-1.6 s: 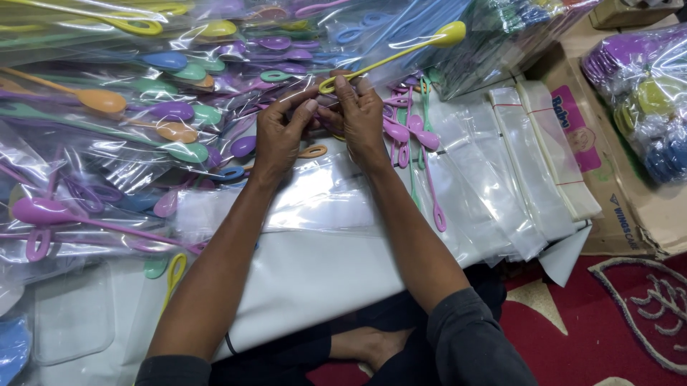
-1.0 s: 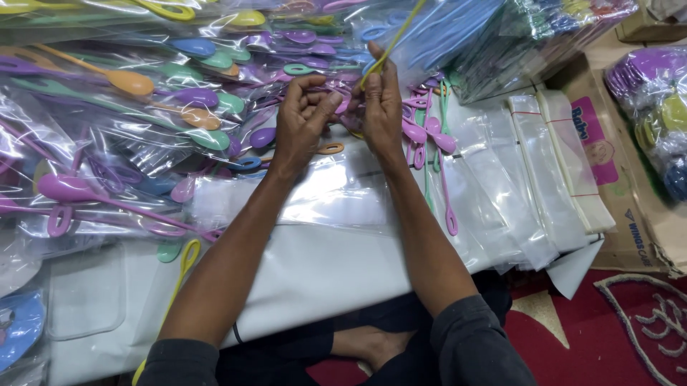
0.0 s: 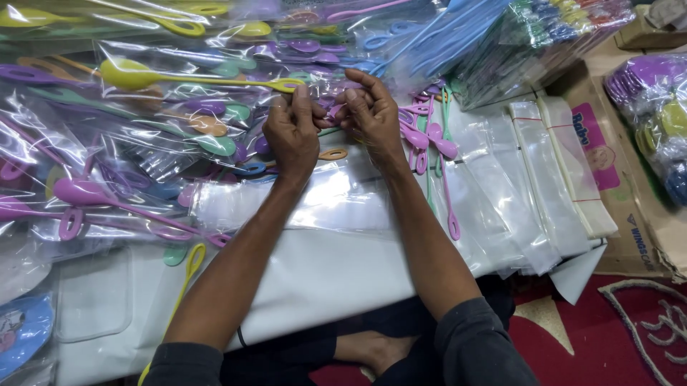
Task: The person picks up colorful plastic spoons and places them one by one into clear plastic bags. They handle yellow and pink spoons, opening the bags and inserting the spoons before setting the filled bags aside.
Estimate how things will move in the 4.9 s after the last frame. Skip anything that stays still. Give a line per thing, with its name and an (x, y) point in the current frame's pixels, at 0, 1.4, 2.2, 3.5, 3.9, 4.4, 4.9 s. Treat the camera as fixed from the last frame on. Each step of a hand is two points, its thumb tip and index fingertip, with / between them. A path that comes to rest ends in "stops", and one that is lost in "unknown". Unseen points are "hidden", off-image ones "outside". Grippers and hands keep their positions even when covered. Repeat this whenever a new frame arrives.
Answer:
yellow long-handled spoon: (199, 79) (171, 104) (142, 84) (210, 102) (188, 159) (214, 208) (222, 187)
clear plastic bag: (215, 79) (190, 103) (170, 86) (221, 102) (202, 143) (219, 194) (230, 179)
left hand: (302, 87)/(319, 112) (281, 87)/(318, 113) (257, 84)/(285, 117) (336, 111)/(343, 127) (259, 94)/(300, 102) (280, 92)/(305, 87) (325, 112)/(346, 125)
right hand: (350, 91)/(350, 71) (335, 100)/(323, 94) (338, 96)/(326, 85) (369, 145)/(371, 132) (365, 132)/(365, 122) (367, 128)/(364, 121) (319, 111)/(330, 77)

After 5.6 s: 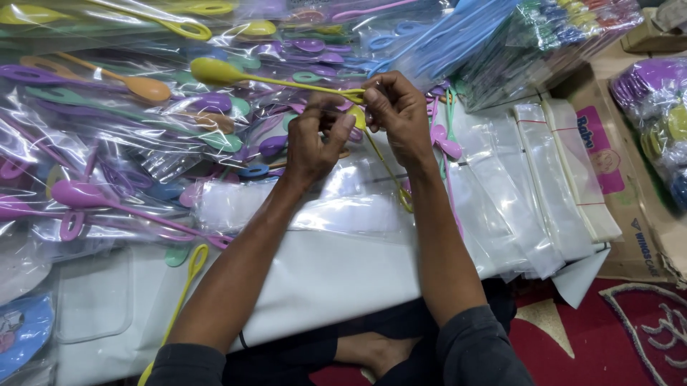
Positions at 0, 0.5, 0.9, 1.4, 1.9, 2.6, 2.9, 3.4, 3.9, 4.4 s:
yellow long-handled spoon: (281, 83) (274, 46) (244, 25) (106, 31) (122, 98) stops
yellow long-handled spoon: (381, 158) hidden hidden hidden hidden (382, 121) (360, 111) (325, 131) (317, 136) (313, 150)
yellow long-handled spoon: hidden hidden hidden (275, 60) (294, 70) (294, 70) (294, 70) (294, 70) (294, 70) (331, 78)
clear plastic bag: (286, 84) (278, 48) (257, 38) (122, 34) (132, 97) stops
left hand: (357, 119)/(349, 106) (343, 92)/(345, 102) (300, 67)/(295, 80) (312, 82)/(312, 91) (334, 91)/(332, 108) (357, 141)/(341, 132) (357, 126)/(345, 111) (299, 76)/(303, 86) (302, 79)/(306, 86) (320, 99)/(323, 104)
right hand: (370, 90)/(368, 86) (354, 89)/(352, 90) (362, 91)/(344, 88) (332, 107)/(330, 70) (343, 115)/(344, 114) (378, 119)/(375, 109) (359, 110)/(346, 102) (346, 179)/(345, 160) (353, 164)/(351, 152) (392, 134)/(380, 125)

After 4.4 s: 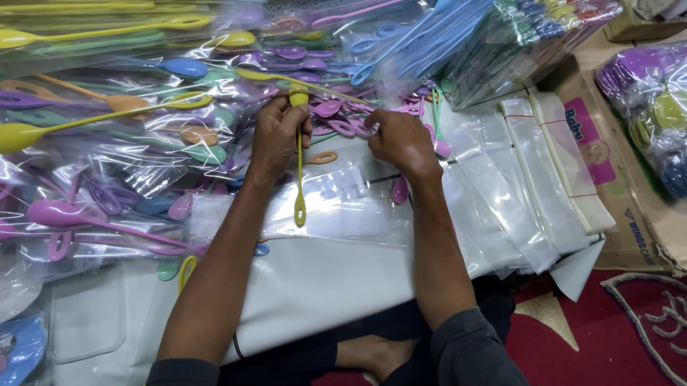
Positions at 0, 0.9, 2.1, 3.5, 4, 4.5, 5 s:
yellow long-handled spoon: (299, 157) (297, 165) (304, 172) (307, 168) (320, 168) (317, 164) (315, 159)
yellow long-handled spoon: (311, 86) (319, 99) stops
clear plastic bag: (381, 177) (408, 67) (391, 74) (389, 68) (397, 66) stops
left hand: (306, 106)/(309, 111) (339, 126)/(343, 116) (346, 131)/(344, 134) (329, 107)/(337, 119) (341, 118)/(350, 130) (338, 116)/(348, 128) (335, 112)/(343, 123)
right hand: (380, 137)/(368, 129) (397, 79)/(399, 78) (360, 94)/(361, 75) (367, 91)/(362, 90) (364, 88)/(364, 84) (362, 91)/(364, 89) (359, 92)/(361, 90)

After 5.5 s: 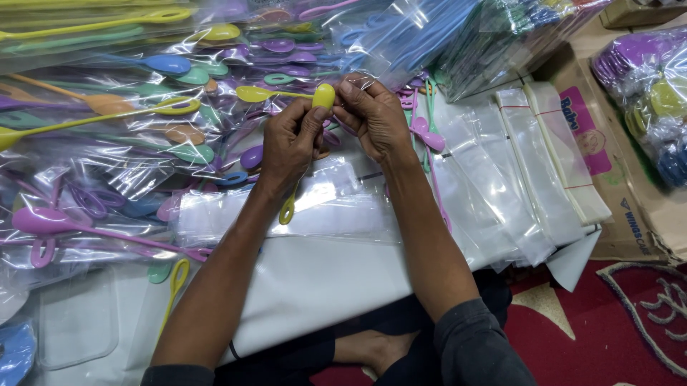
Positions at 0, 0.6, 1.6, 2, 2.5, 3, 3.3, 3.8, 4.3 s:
yellow long-handled spoon: (305, 155) (303, 153) (331, 106) (358, 89) (368, 83) (375, 73) (382, 70) (391, 66) (404, 60)
clear plastic bag: (386, 51) (385, 52) (384, 50) (396, 56) (396, 61) (383, 70) (382, 72) (386, 69) (393, 65)
left hand: (323, 107)/(332, 117) (321, 105)/(328, 117) (331, 120)/(336, 120) (329, 124)/(337, 114) (331, 119)/(333, 108) (303, 102)/(300, 88) (309, 103)/(303, 90) (318, 110)/(310, 89) (327, 119)/(329, 90)
right hand: (349, 86)/(349, 83) (346, 86)/(348, 84) (332, 96)/(333, 81) (405, 61)/(385, 45) (387, 65)/(380, 55) (388, 67)/(383, 59) (383, 69)/(380, 60) (369, 73)/(365, 63) (356, 77)/(352, 68)

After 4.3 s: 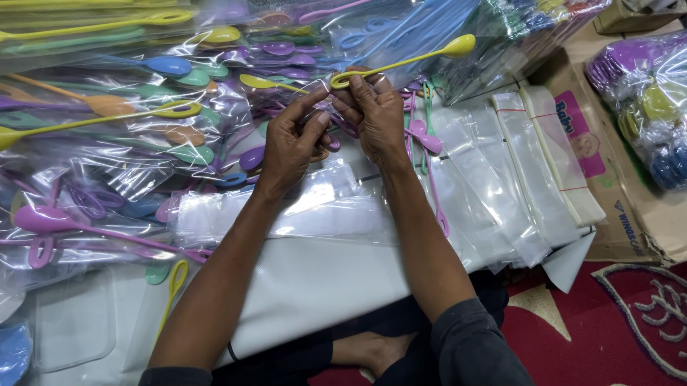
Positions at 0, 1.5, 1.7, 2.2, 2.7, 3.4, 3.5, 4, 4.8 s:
yellow long-handled spoon: (403, 63) (287, 43) (319, 55) (326, 53) (325, 46) (236, 43) (238, 48) (130, 59) (108, 97)
yellow long-handled spoon: (301, 91) (303, 70) (341, 29) (331, 53) (333, 44) (258, 39) (257, 40) (139, 86) (147, 92)
clear plastic bag: (392, 68) (287, 46) (319, 58) (329, 58) (328, 55) (244, 50) (244, 54) (154, 66) (148, 87)
left hand: (326, 120)/(329, 92) (310, 107)/(305, 108) (333, 127)/(331, 126) (329, 123)/(320, 96) (334, 119)/(332, 117) (299, 97)/(301, 109) (305, 99)/(302, 109) (251, 92)/(260, 100) (215, 84)/(261, 109)
right hand: (355, 80)/(351, 71) (349, 96)/(346, 90) (357, 83)/(356, 71) (344, 85)/(331, 85) (333, 92)/(327, 87) (314, 105)/(306, 92) (318, 103)/(312, 93) (327, 90)/(320, 78) (318, 94)/(311, 87)

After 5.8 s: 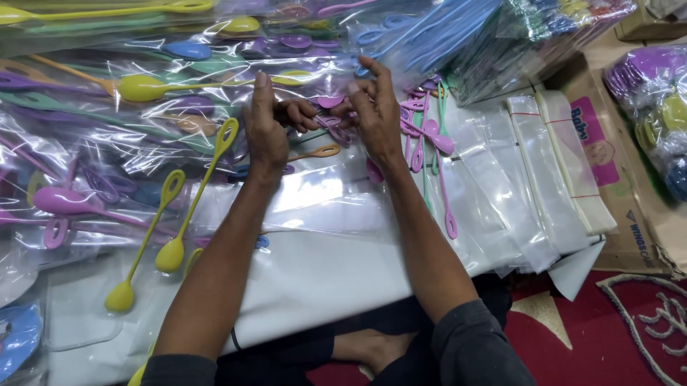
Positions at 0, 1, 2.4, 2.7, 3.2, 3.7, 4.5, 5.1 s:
yellow long-handled spoon: (215, 85) (206, 207) stops
pink long-handled spoon: (368, 152) (361, 138) (321, 150) (316, 146) (321, 144) (328, 154) (327, 150) (341, 123)
clear plastic bag: hidden (353, 185) (353, 185) (361, 171) (391, 72) (394, 67) (389, 75) (402, 63)
left hand: (255, 80)/(297, 120) (343, 112)/(331, 98) (330, 135)/(336, 116) (323, 130)/(334, 114) (329, 125)/(337, 121) (351, 131)/(350, 139) (344, 110)/(338, 117) (341, 130)/(355, 115)
right hand: (352, 91)/(362, 58) (370, 109)/(366, 107) (351, 166)/(351, 141) (365, 155)/(361, 149) (416, 73)/(417, 63) (378, 83)/(368, 83) (355, 98)/(349, 95) (386, 82)/(383, 72)

